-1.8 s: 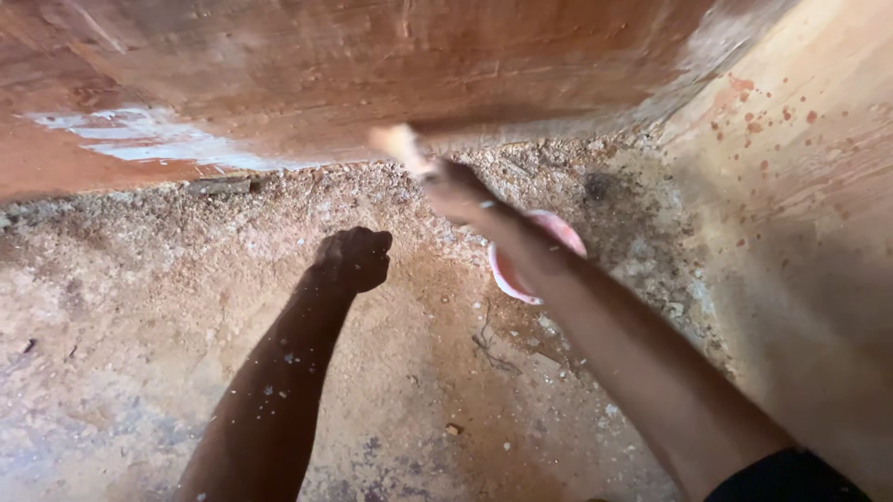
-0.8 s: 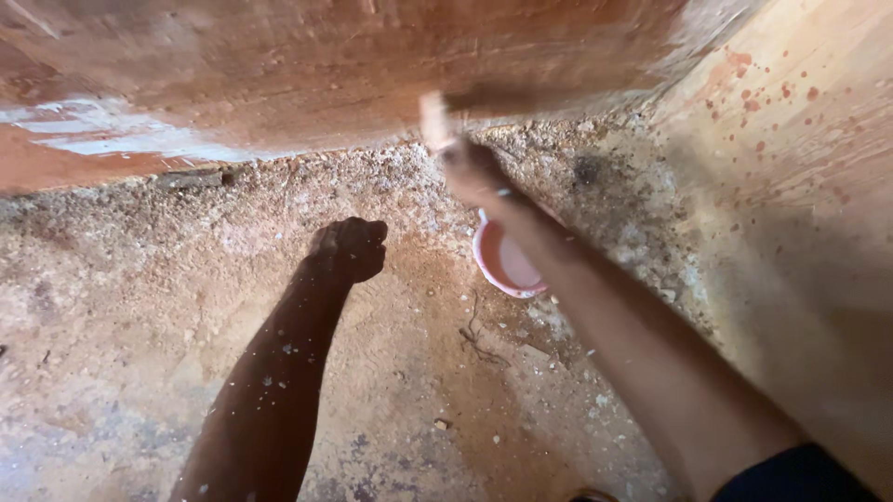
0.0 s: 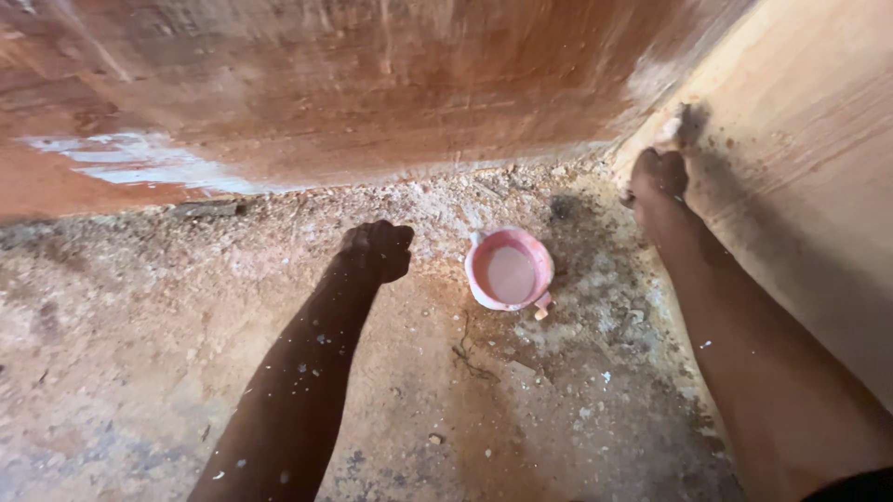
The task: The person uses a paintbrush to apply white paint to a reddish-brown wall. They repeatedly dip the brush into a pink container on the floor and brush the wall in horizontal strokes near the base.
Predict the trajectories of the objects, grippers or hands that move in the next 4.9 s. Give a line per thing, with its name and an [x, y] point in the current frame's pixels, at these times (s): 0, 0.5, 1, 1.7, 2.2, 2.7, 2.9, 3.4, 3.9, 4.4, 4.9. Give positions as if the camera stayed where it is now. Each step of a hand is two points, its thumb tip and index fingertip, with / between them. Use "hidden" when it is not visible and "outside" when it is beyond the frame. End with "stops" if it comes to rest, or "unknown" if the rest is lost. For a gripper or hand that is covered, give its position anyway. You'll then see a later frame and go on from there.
paintbrush with wooden handle: [673, 131] [312, 138] [709, 105] [314, 109] [736, 52] [372, 96] [326, 107] [408, 96] [497, 37] [437, 52] [60, 95]
left hand: [403, 249]/[403, 242] [392, 257]/[388, 257] [411, 256]/[407, 248] [396, 253]/[395, 247] [408, 253]/[410, 250] [411, 253]/[411, 250] [411, 204]/[429, 216] [447, 157]/[441, 135] [469, 100]/[459, 91] [422, 90]/[424, 108] [134, 121]/[124, 136]
right hand: [631, 143]/[632, 150] [355, 178]/[357, 182] [668, 133]/[689, 125] [356, 156]/[363, 130] [698, 97]/[716, 88] [399, 136]/[407, 125] [372, 145]/[374, 134] [446, 162]/[443, 144] [512, 191]/[503, 174] [530, 209]/[520, 195] [509, 212]/[499, 193]

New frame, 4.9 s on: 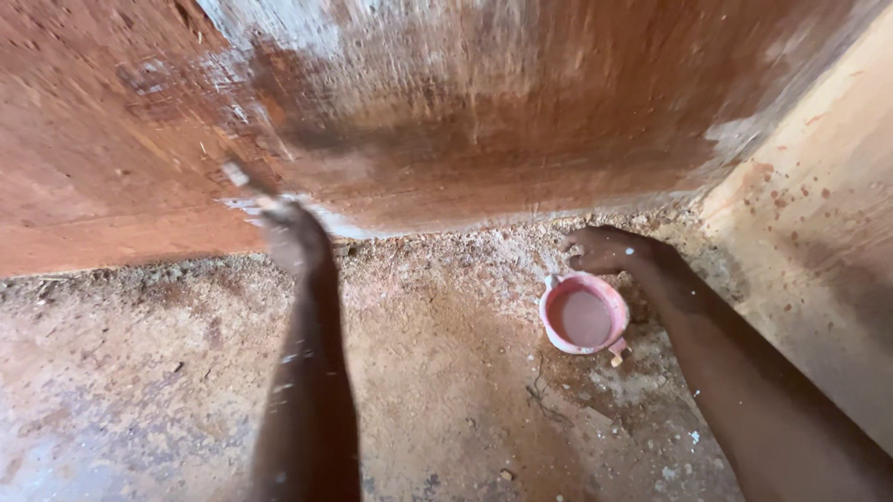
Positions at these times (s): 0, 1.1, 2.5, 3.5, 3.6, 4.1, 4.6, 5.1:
paintbrush with wooden handle: [247, 179] [208, 202] [445, 178] [397, 180] [479, 179] [575, 308] [561, 300] [548, 292]
left hand: [288, 194]/[278, 204] [247, 219]/[242, 228] [435, 205]/[446, 223] [407, 201]/[414, 214] [474, 207]/[475, 219] [557, 314]/[555, 298] [558, 313]/[555, 295] [567, 323]/[558, 301]
right hand: [574, 266]/[565, 248] [570, 272]/[561, 256] [578, 272]/[570, 258] [591, 234]/[583, 218] [608, 220]/[597, 201] [620, 202]/[622, 192] [601, 224]/[600, 213] [600, 224]/[598, 214]

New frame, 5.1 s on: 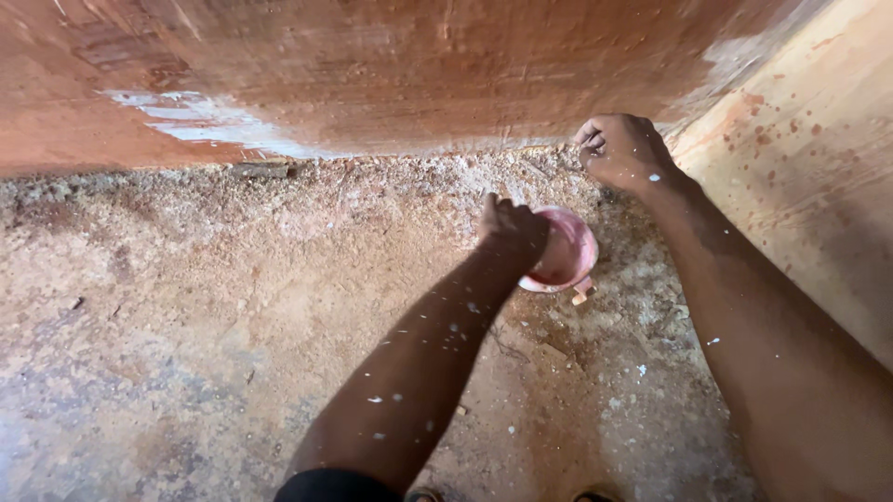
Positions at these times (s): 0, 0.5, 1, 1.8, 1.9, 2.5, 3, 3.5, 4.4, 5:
paintbrush with wooden handle: [518, 230] [505, 222] [436, 49] [405, 114] [414, 142] outside [457, 142] outside outside outside
left hand: [537, 266]/[529, 241] [462, 219]/[464, 215] [388, 108]/[403, 85] [370, 152]/[393, 133] [381, 163]/[403, 153] outside [428, 159]/[441, 153] outside outside [501, 13]/outside
right hand: [583, 154]/[582, 142] [589, 151]/[589, 135] [575, 162]/[576, 144] [577, 163]/[577, 147] [576, 165]/[576, 147] [572, 176]/[567, 159] [569, 181]/[567, 166] [563, 181]/[558, 167] stops

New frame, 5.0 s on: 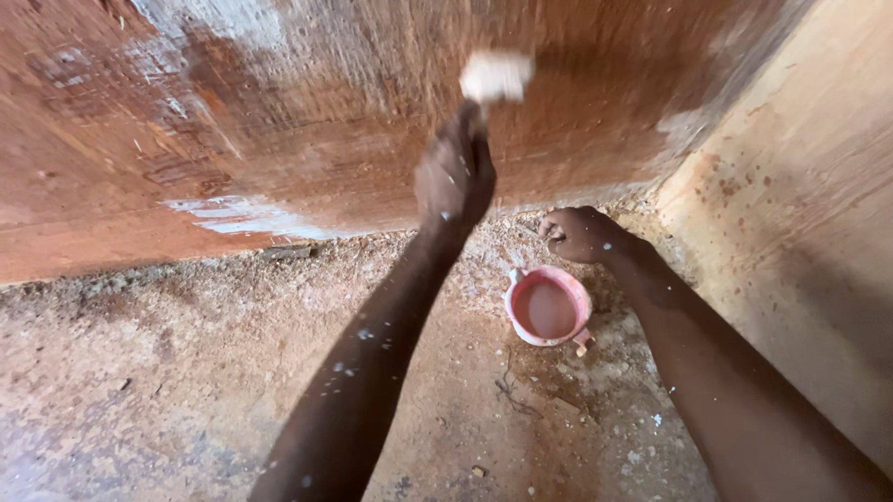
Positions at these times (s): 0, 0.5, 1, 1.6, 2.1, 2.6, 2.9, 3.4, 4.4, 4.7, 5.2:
paintbrush with wooden handle: [493, 79] [447, 150] [288, 23] [396, 239] [192, 42] [335, 207] [194, 53] [379, 228] [486, 253] [536, 290] [535, 295]
left hand: [475, 126]/[473, 111] [428, 192]/[426, 172] [303, 99]/[291, 73] [375, 238]/[384, 238] [220, 110]/[196, 76] [312, 224]/[328, 216] [219, 103]/[191, 68] [359, 232]/[365, 230] [447, 267]/[459, 256] [514, 296]/[513, 282] [537, 312]/[541, 294]
right hand: [556, 244]/[545, 233] [562, 248]/[554, 237] [564, 245]/[554, 234] [562, 250]/[554, 235] [564, 250]/[557, 235] [564, 247]/[557, 234] [562, 249]/[554, 236] [564, 249]/[557, 234] [566, 235]/[561, 222] [569, 231]/[569, 215] [560, 235]/[558, 223]

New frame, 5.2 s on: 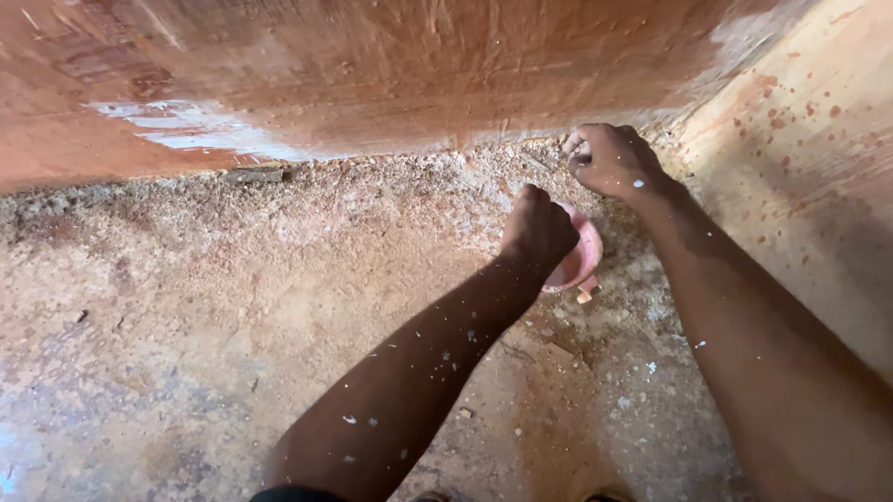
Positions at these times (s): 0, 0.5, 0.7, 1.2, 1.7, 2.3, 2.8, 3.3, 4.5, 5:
paintbrush with wooden handle: [540, 238] [537, 243] [536, 245] [501, 209] [394, 108] outside [404, 87] outside [374, 149] outside
left hand: [539, 256]/[545, 236] [535, 252]/[529, 244] [517, 243]/[515, 223] [440, 214]/[454, 207] [378, 139]/[375, 130] [329, 33]/outside [385, 112]/[392, 119] [421, 7]/outside [358, 166]/[359, 162] outside
right hand: [573, 167]/[572, 152] [575, 165]/[572, 149] [574, 165]/[575, 147] [578, 160]/[576, 143] [578, 166]/[574, 151] [573, 173]/[570, 158] [572, 182]/[566, 165] stops

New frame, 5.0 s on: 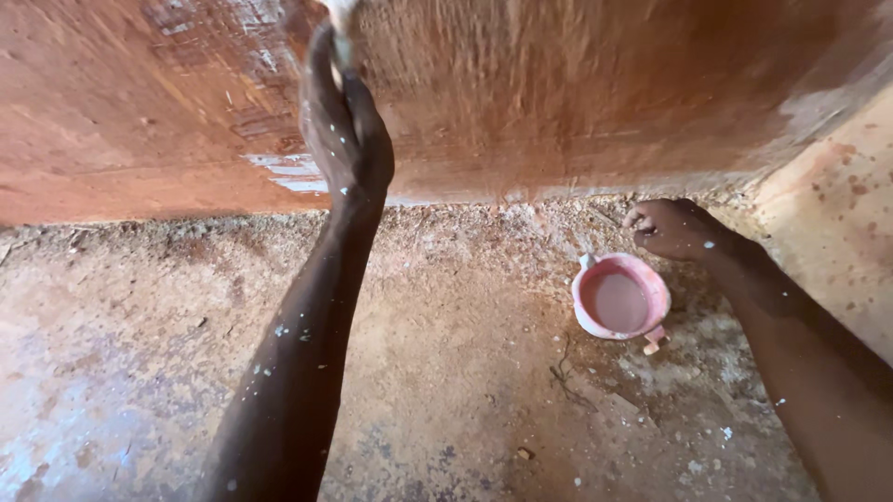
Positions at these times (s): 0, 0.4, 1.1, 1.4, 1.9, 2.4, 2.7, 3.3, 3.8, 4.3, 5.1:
paintbrush with wooden handle: [339, 13] [408, 151] [256, 18] [358, 216] outside [365, 186] [355, 106] [419, 179] outside [468, 204] [527, 182]
left hand: [349, 77]/[335, 45] [390, 180]/[395, 180] [281, 92]/[267, 64] [348, 212]/[350, 218] [167, 17]/outside [364, 219]/[351, 210] [335, 148]/[341, 138] [399, 194]/[403, 190] [368, 64]/[355, 21] [452, 211]/[458, 208] [515, 197]/[519, 191]

